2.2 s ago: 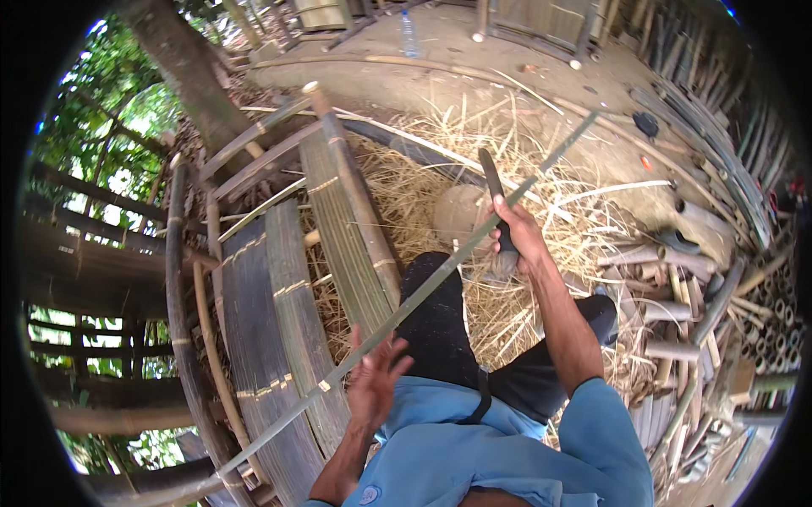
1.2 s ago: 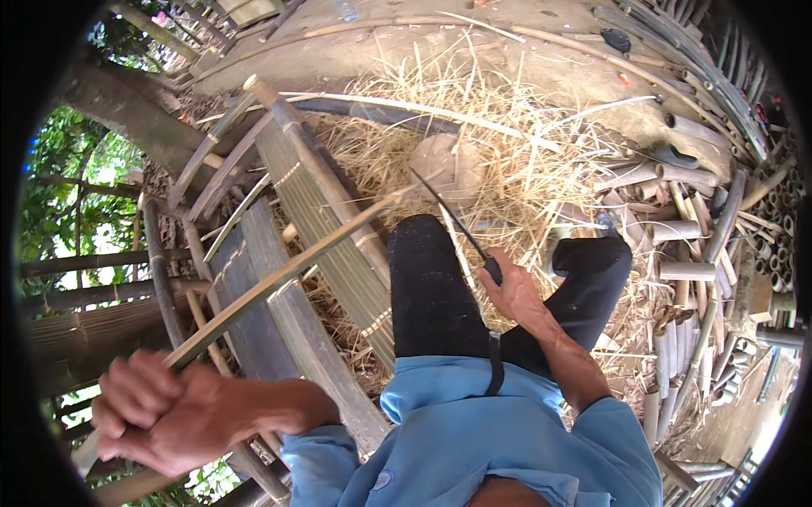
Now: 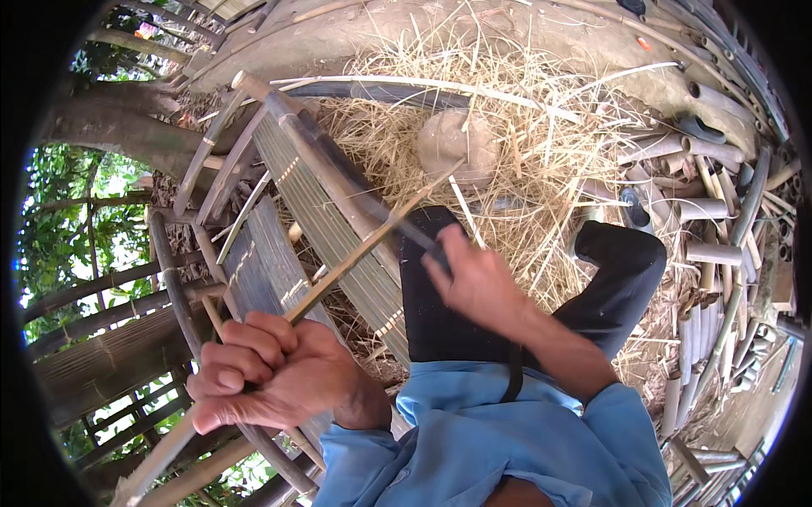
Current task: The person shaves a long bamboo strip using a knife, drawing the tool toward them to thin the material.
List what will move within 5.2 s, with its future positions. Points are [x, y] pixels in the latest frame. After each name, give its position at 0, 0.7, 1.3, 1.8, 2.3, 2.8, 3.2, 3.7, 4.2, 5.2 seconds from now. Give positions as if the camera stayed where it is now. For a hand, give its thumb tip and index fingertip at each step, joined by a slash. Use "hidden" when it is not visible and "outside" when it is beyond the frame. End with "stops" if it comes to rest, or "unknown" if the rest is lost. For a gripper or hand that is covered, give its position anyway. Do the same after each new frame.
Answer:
long bamboo strip: [324, 285] [324, 272] [318, 256] [328, 242] [295, 255] [316, 288] [323, 283] [318, 278] [330, 264] [358, 233]
long knife with black handle: [400, 223] [396, 201] [396, 184] [463, 205] [431, 192] [341, 255] [318, 266] [394, 217] [426, 210] [373, 232]
left hand: [193, 433]/[237, 380] [185, 417]/[227, 379] [158, 386]/[198, 369] [131, 355]/[176, 351] [175, 408]/[205, 363] [217, 452]/[239, 392] [206, 452]/[247, 409] [197, 424]/[242, 403] [193, 429]/[235, 395] [202, 369]/[189, 351]
right hand: [430, 264]/[447, 245] [437, 245]/[454, 232] [444, 221]/[456, 214] [502, 214]/[509, 206] [457, 234]/[469, 219] [405, 295]/[415, 272] [409, 299]/[423, 278] [432, 252]/[446, 241] [450, 231]/[457, 214] [400, 285]/[402, 249]

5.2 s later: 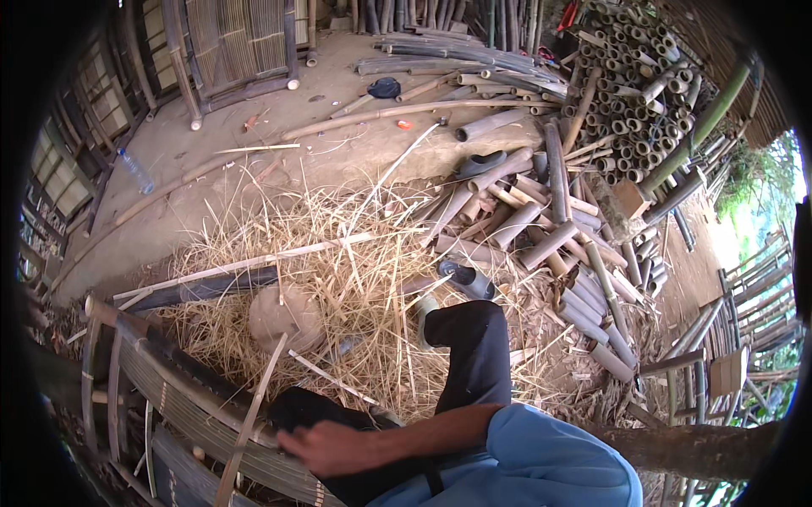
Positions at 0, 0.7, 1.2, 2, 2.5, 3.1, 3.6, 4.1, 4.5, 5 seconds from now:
long bamboo strip: [241, 444] [248, 440] [230, 453] [220, 477] [237, 495] [245, 483] [238, 469] [236, 469] [233, 466] [248, 468]
long knife with black handle: [254, 433] [256, 412] [268, 393] [301, 376] [239, 427] [262, 433] [316, 346] [260, 399] [309, 370] [251, 394]
right hand: [300, 463]/[283, 436] [306, 427]/[298, 405] [317, 404]/[316, 391] [323, 388]/[325, 372] [305, 442]/[306, 429] [304, 429]/[305, 420] [347, 360]/[350, 351] [300, 406]/[303, 394] [336, 365]/[341, 352] [299, 410]/[305, 393]

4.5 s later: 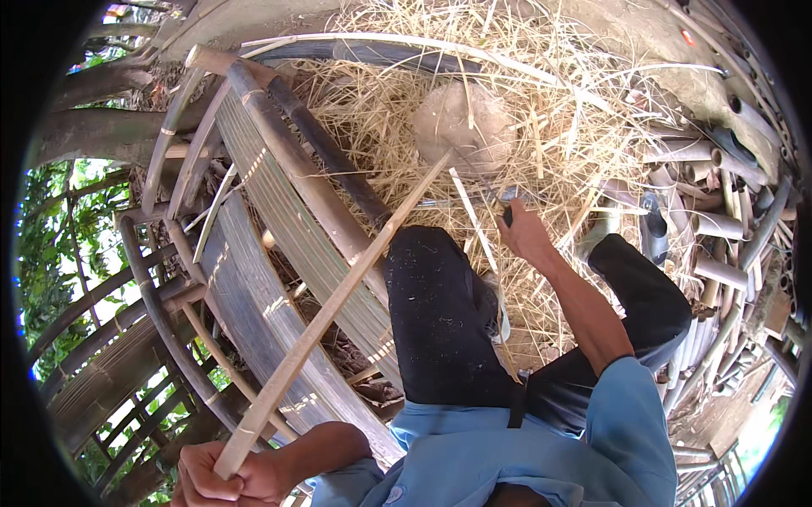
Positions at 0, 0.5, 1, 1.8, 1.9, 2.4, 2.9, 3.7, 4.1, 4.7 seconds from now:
long bamboo strip: [311, 336] [335, 368] [329, 351] [147, 167] [151, 64] hidden [469, 81] [541, 232] [520, 222] [518, 223]
long knife with black handle: [463, 202] [386, 220] [454, 200] [521, 132] [556, 109] [629, 111] [452, 275] [696, 60] [449, 319] [426, 360]
left hand: outside outside outside [371, 133]/[336, 89] [383, 122]/[381, 88] [80, 260]/[70, 196] [425, 324]/[426, 289] [425, 401]/[434, 387] [448, 386]/[459, 366] [453, 398]/[454, 359]
right hand: [498, 217]/[511, 205] [442, 274]/[463, 256] [482, 235]/[496, 223] [542, 199]/[558, 191] [569, 194]/[581, 185] [623, 239]/[622, 227] [512, 340]/[557, 308] [705, 156]/[688, 165] [500, 366]/[539, 323] [484, 383]/[525, 345]

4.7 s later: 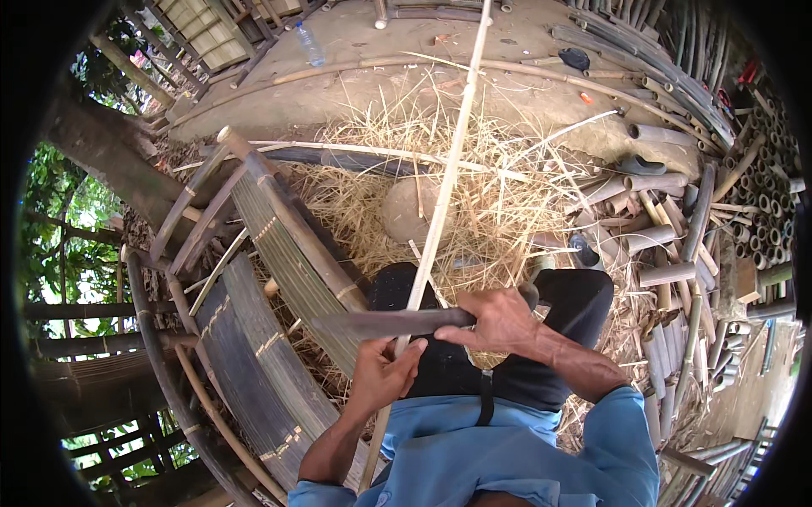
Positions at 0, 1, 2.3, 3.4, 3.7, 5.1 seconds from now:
long bamboo strip: [440, 213] [411, 262] [301, 266] [329, 432] [333, 434] [321, 357]
long knife with black handle: [400, 323] [401, 299] [440, 248] [339, 381] [296, 448] [370, 306]
left hand: [423, 347]/[420, 322] [408, 343]/[409, 321] [157, 321]/[186, 306] outside outside outside
right hand: [443, 328]/[471, 311] [434, 323]/[467, 308] [428, 265]/[433, 252] [415, 404]/[424, 397] [407, 451]/[405, 442] [421, 321]/[427, 315]

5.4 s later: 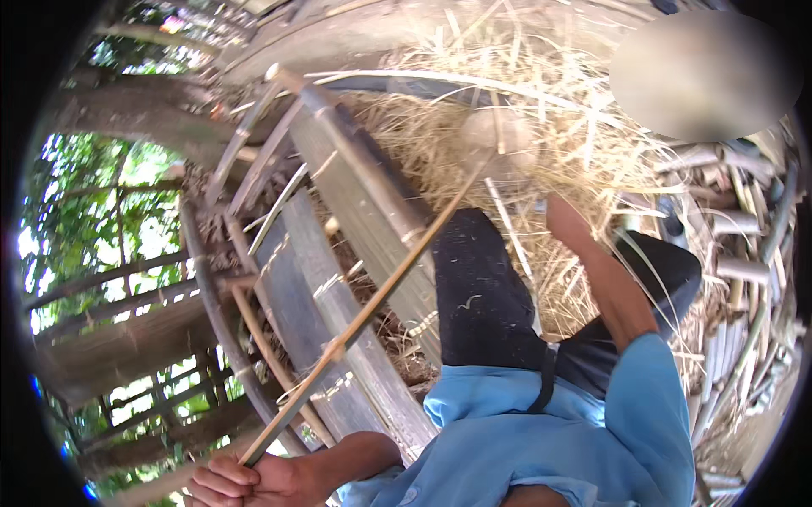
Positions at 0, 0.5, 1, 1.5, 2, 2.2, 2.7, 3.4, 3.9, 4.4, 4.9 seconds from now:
long bamboo strip: [362, 317] [371, 390] [385, 391] [380, 354] [358, 339] [350, 349] [376, 401] [368, 371] [367, 368] [345, 317] [354, 327]
long knife with black handle: [420, 282] [413, 315] [322, 460] [347, 379] [542, 209] [523, 187] [308, 467] [366, 319] [476, 226] [398, 262] [479, 201]
right hand: [531, 217]/[528, 209] [468, 350]/[476, 346] [456, 417]/[453, 412] [467, 349]/[466, 338] [551, 222]/[548, 211] [547, 233]/[554, 218] [449, 433]/[440, 428] [477, 358]/[472, 345] [518, 264]/[522, 252] [473, 290]/[480, 282] [512, 253]/[519, 242]

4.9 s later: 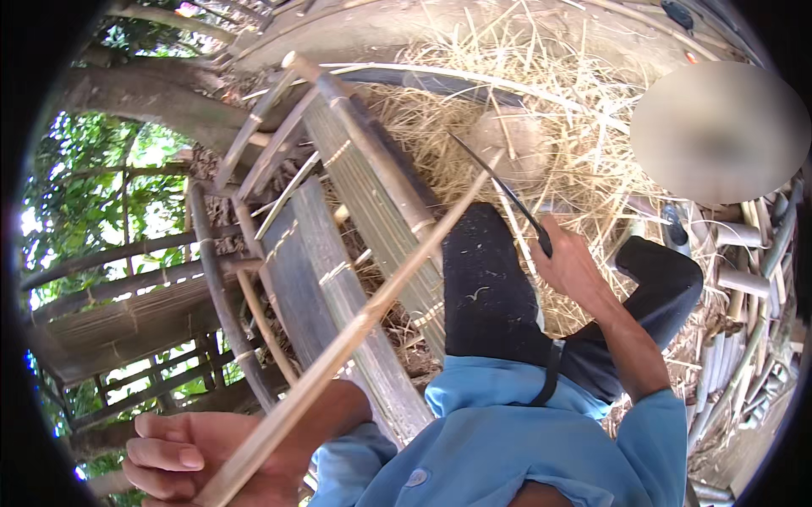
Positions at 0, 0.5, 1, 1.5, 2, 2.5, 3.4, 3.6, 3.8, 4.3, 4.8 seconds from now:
long bamboo strip: [377, 304] [432, 371] [411, 336] [378, 257] [406, 200] [472, 159] [469, 177] [478, 174] [470, 178] [428, 169] [427, 170]
long knife with black handle: [505, 190] [380, 341] [348, 367] [536, 202] [558, 228] [533, 176] [484, 163] [533, 163] [540, 168] [460, 157] [489, 144]
left hand: outside outside outside [159, 502]/[161, 440] [171, 362]/[230, 306] [268, 217]/[330, 178] [319, 169]/[363, 143] [303, 157]/[359, 136] [250, 168]/[318, 147] [203, 143]/[272, 147] [203, 165]/[270, 162]
right hand: [534, 244]/[541, 234] [485, 391]/[484, 383] [490, 355]/[488, 343] [547, 225]/[551, 209] [565, 252]/[574, 240] [561, 193]/[571, 179] [525, 193]/[535, 186] [548, 193]/[558, 190] [552, 201]/[562, 197] [514, 189]/[526, 182] [519, 190]/[527, 182]

